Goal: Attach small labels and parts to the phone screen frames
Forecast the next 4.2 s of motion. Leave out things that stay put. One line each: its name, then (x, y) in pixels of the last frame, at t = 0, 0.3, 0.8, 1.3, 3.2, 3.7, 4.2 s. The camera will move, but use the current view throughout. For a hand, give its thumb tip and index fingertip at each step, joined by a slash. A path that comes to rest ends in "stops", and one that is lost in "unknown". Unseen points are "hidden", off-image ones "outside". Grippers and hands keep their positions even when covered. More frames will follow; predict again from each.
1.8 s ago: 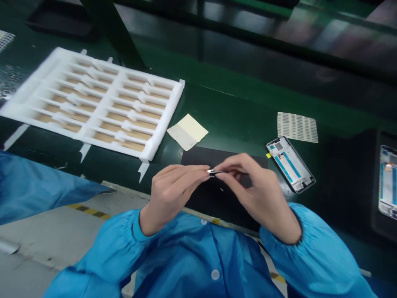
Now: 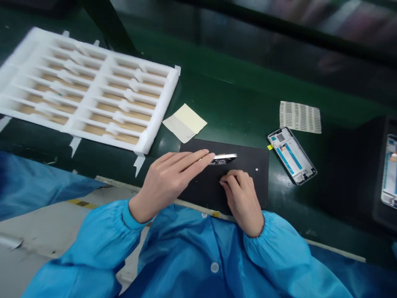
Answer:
phone screen frame with blue strips: (211, 159) (205, 165) (169, 178) (136, 184) hidden hidden hidden
phone screen frame with blue strips: (292, 156) (292, 156) (292, 156) (292, 156) (292, 156) (292, 156) (255, 135)
white sheet of small labels: (300, 117) (300, 117) (300, 117) (300, 117) (300, 117) (279, 104) (255, 102)
left hand: (196, 168)/(215, 159) (191, 170)/(207, 160) (191, 174)/(202, 166) (188, 172)/(195, 170) unknown
right hand: (226, 182)/(220, 183) (244, 179)/(238, 169) (225, 174)/(219, 175) (211, 171)/(206, 171) (318, 109)/(310, 113) (260, 106)/(266, 99) (255, 123)/(265, 110)

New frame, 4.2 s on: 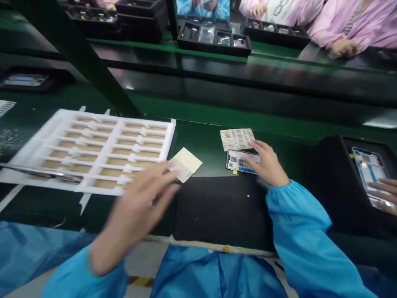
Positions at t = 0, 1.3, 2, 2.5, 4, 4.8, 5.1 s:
phone screen frame with blue strips: (244, 162) (282, 178) (279, 177) stops
phone screen frame with blue strips: (374, 178) (374, 178) (362, 167) (376, 172) (235, 193) (234, 196) (226, 198)
white sheet of small labels: (238, 139) (229, 154) (228, 161) stops
left hand: (171, 188)/(180, 169) (235, 165)/(238, 152) (256, 188)/(263, 178) (261, 196)/(267, 186) (237, 187)/(233, 183) (237, 192)/(238, 187) (220, 199)/(224, 198)
right hand: (241, 155)/(247, 143) (277, 173)/(279, 164) (350, 166)/(382, 163) (394, 166)/outside (240, 144)/(239, 147) (254, 139)/(256, 141) (256, 188)/(254, 187)

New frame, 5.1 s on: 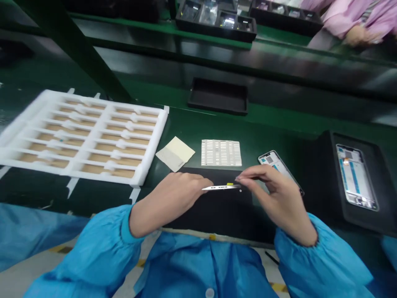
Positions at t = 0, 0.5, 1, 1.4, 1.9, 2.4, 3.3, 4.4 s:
phone screen frame with blue strips: (214, 188) (220, 185) (222, 186) (220, 183) (220, 185) (218, 181) (220, 190) (206, 195)
left hand: (206, 188)/(212, 188) (217, 192)/(222, 190) (213, 189)/(217, 185) (213, 188)/(218, 182) (222, 174)/(228, 175) (225, 170)/(229, 170) (213, 194)/(224, 188) (199, 196)/(206, 192)
right hand: (243, 178)/(241, 177) (228, 192)/(230, 194) (234, 188)/(234, 190) (235, 188)/(222, 184) (240, 139)/(235, 142) (231, 141)/(230, 144) (237, 188)/(230, 186) (214, 203)/(207, 195)

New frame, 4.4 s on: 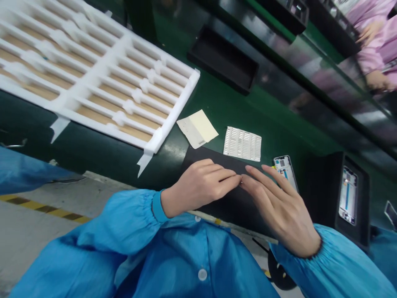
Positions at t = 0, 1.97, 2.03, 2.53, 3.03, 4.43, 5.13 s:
phone screen frame with blue strips: (239, 180) (200, 137) (200, 137) (200, 137) (200, 137) hidden hidden
phone screen frame with blue strips: (349, 195) (353, 192) (354, 191) (345, 186) hidden (245, 176) (242, 175)
left hand: (234, 180)/(239, 178) (257, 191)/(281, 185) (267, 201)/(287, 196) (281, 215)/(284, 215) (279, 207)/(281, 207) (251, 172)/(243, 169) (249, 170)/(241, 169)
right hand: (249, 191)/(242, 181) (339, 197)/(366, 197) (342, 197)/(368, 196) (335, 187)/(357, 187) unknown

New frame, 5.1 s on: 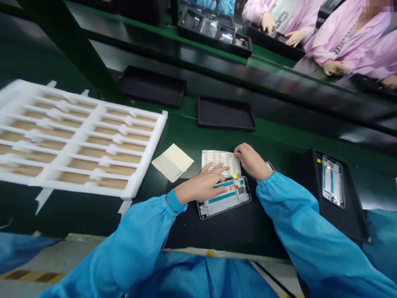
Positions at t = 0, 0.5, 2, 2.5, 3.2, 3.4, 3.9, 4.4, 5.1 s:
phone screen frame with blue strips: (224, 197) (225, 198) (224, 200) (220, 197) (213, 189) (213, 192) (218, 203) (208, 208) (208, 206)
left hand: (229, 190)/(224, 190) (229, 192)/(225, 190) (218, 204)/(222, 201) (209, 206)/(222, 202) (223, 179)/(224, 180) (224, 179)/(225, 181) (210, 207)/(218, 203) (200, 213)/(204, 207) (196, 212)/(205, 208)
right hand: (237, 153)/(235, 157) (225, 136)/(223, 136) (236, 202)/(238, 202) (237, 207)/(226, 202) (232, 155)/(230, 157) (240, 146)/(238, 148) (234, 204)/(228, 202) (219, 213)/(212, 217) (219, 223)/(205, 215)

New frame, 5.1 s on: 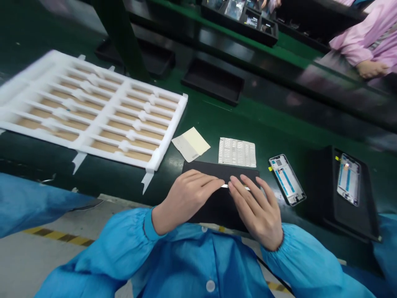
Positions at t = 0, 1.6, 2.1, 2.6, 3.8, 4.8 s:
phone screen frame with blue strips: (223, 185) outside (48, 126) hidden hidden hidden
phone screen frame with blue strips: (349, 180) (349, 180) (349, 180) (349, 180) (228, 181) (227, 187)
black plastic tray: (354, 192) (354, 192) (354, 192) (354, 192) (371, 168) (246, 92)
left hand: (216, 186)/(224, 184) outside unknown
right hand: (236, 199)/(224, 190) (274, 159)/(263, 160) (301, 150)/(294, 150) (379, 180)/(380, 175) (343, 177)/(348, 181) (230, 141)/(225, 145)

